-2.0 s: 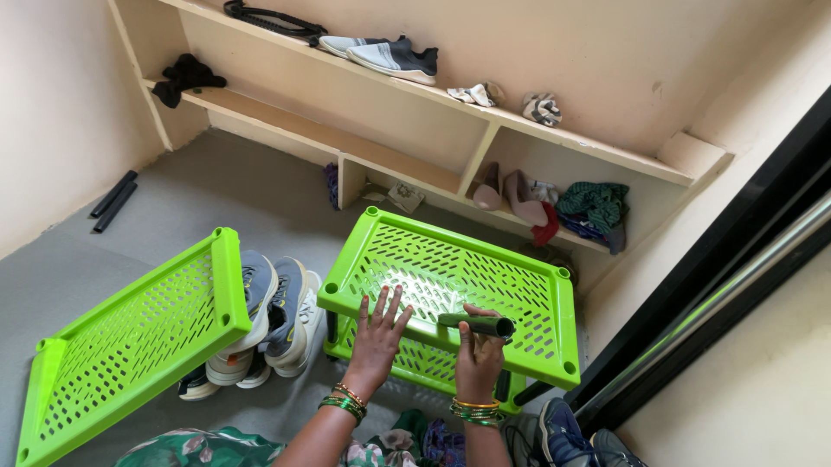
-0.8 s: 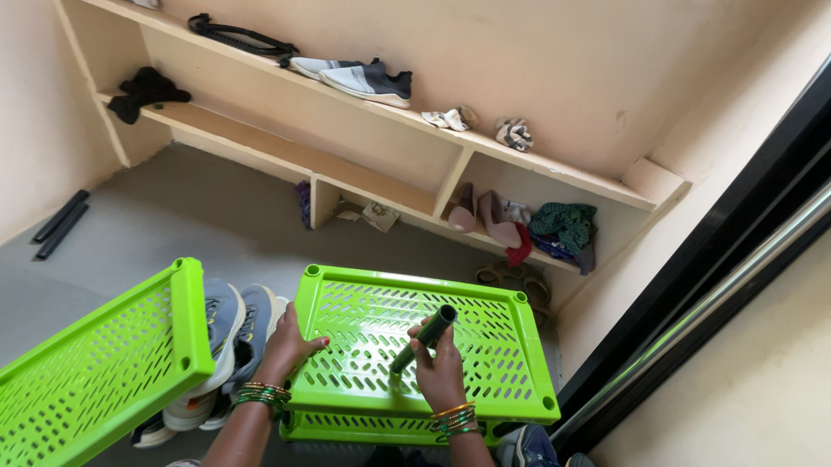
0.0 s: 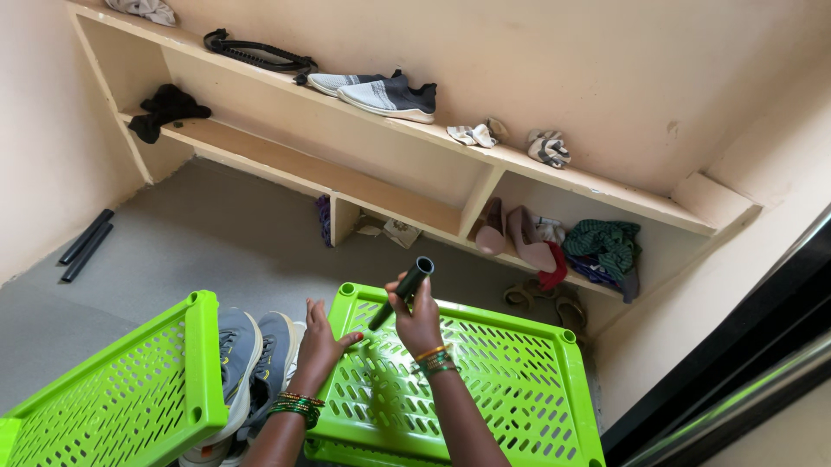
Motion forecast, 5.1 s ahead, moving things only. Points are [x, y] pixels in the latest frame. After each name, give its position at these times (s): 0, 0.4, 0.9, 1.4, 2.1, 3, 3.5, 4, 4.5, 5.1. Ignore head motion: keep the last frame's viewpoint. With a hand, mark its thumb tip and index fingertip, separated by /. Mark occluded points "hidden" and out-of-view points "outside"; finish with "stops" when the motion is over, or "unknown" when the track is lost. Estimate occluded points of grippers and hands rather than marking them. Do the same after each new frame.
black plastic tube: [401, 293] [367, 258] stops
green plastic tiered shoe rack: [457, 380] [455, 376] [456, 373] [456, 371] [458, 369] [461, 364] stops
left hand: [362, 333]/[318, 299] [355, 323]/[334, 281] [356, 323]/[338, 284] [354, 325]/[342, 283] stops
right hand: [391, 293]/[402, 277] [360, 260]/[369, 243] [355, 258]/[358, 237] [357, 266]/[353, 246] [338, 230]/[347, 244] [354, 240]/[368, 249] [341, 218]/[345, 236] [357, 221]/[358, 217] [347, 252]/[361, 256] [349, 230]/[352, 245]

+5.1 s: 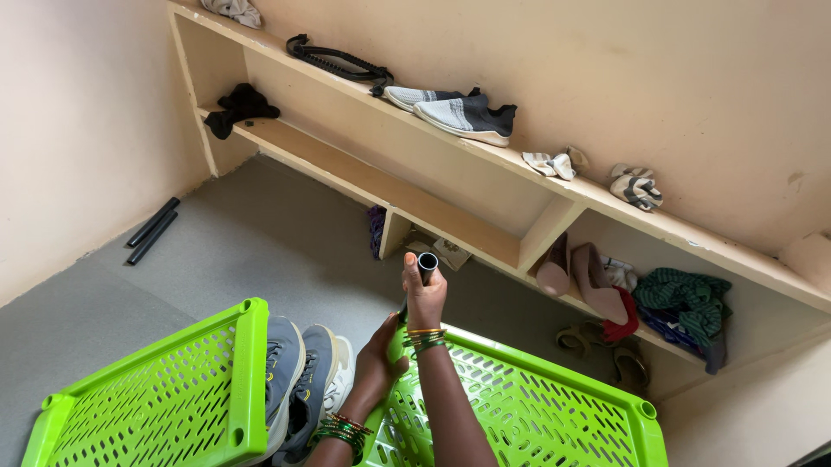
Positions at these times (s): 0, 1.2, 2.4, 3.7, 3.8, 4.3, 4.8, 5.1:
right hand: [407, 258]/[407, 274] [406, 274]/[413, 278] [415, 267]/[417, 253] [426, 258]/[411, 266] [428, 260]/[413, 270] [431, 249]/[410, 259] [440, 236]/[421, 256] [432, 233]/[425, 259]

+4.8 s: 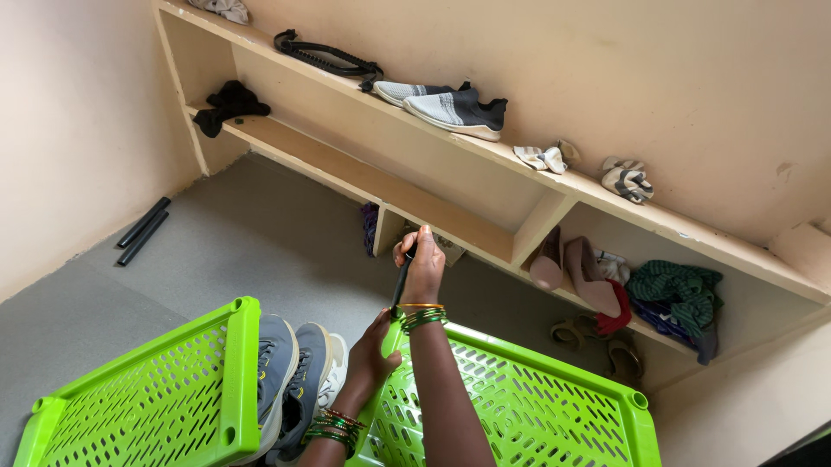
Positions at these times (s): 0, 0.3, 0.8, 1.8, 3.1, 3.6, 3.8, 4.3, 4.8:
black plastic tube: [405, 278] [407, 278] [408, 281] [411, 272] [403, 276] [388, 280] stops
green plastic tiered shoe rack: [509, 414] [507, 410] [508, 409] [505, 404] [485, 433] stops
left hand: [397, 353]/[390, 306] [397, 353]/[389, 306] [397, 353]/[388, 304] [390, 343]/[389, 298] [386, 334]/[389, 293] [437, 361]/[424, 320] [461, 396]/[451, 352] outside/[565, 466] outside
right hand: [429, 228]/[409, 249] [420, 225]/[414, 252] [418, 226]/[426, 258] [398, 260]/[397, 271] [401, 306]/[398, 290] [440, 359]/[427, 338] [472, 387]/[455, 365] outside outside

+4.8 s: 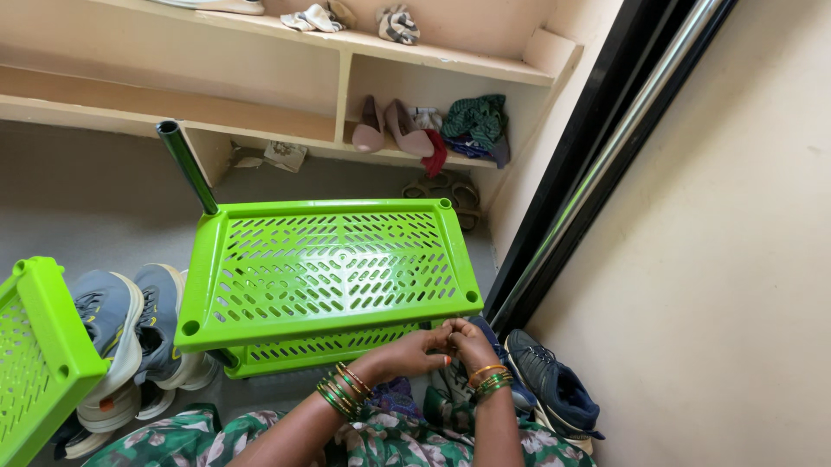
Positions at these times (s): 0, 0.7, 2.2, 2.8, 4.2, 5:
black plastic tube: hidden hidden [416, 338] [439, 300] [458, 257] [468, 193]
left hand: [446, 363]/[458, 346] [420, 361]/[422, 349] [396, 306]/[403, 308] [394, 274]/[406, 286] [425, 305]/[421, 262] [442, 284]/[432, 253]
right hand: [448, 333]/[442, 329] [403, 352]/[404, 327] [425, 327]/[411, 306] [440, 324]/[442, 295] [450, 257]/[454, 249] [459, 189]/[467, 186]

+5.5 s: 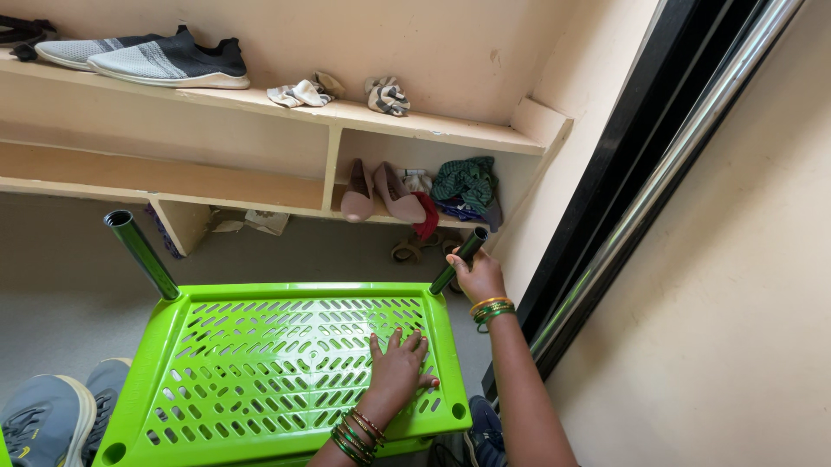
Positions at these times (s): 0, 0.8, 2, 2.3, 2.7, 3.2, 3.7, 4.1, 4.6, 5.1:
left hand: [438, 385]/[423, 339] [434, 356]/[424, 327] stops
right hand: [449, 256]/[459, 252] [450, 229]/[463, 220] [456, 233]/[453, 245] [469, 236]/[459, 244] [443, 240]/[447, 252] [442, 254]/[450, 261] [461, 219]/[468, 226] [465, 226]/[462, 238] [473, 229]/[459, 235] [472, 228]/[462, 231]

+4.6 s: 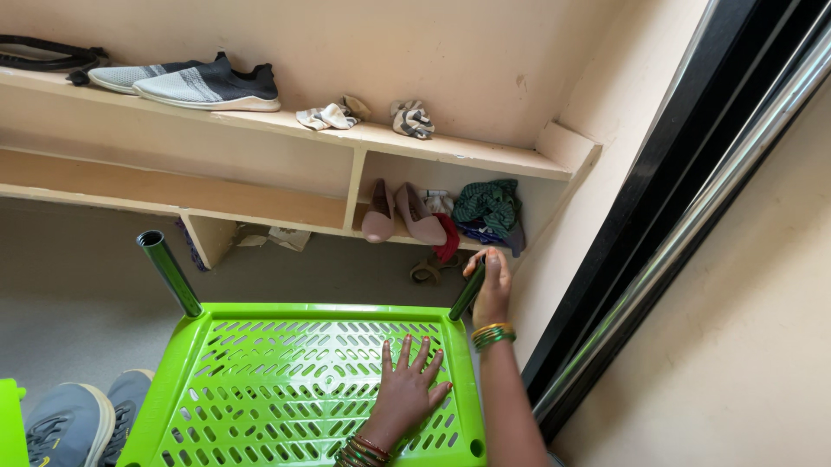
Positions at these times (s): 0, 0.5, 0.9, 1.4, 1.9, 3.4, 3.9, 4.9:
right hand: [491, 253]/[477, 258] [490, 251]/[480, 254] [489, 261]/[477, 267] [466, 270]/[476, 265] [465, 262]/[469, 271] [481, 261]/[475, 270] [463, 267]/[469, 268] [451, 272]/[460, 277]

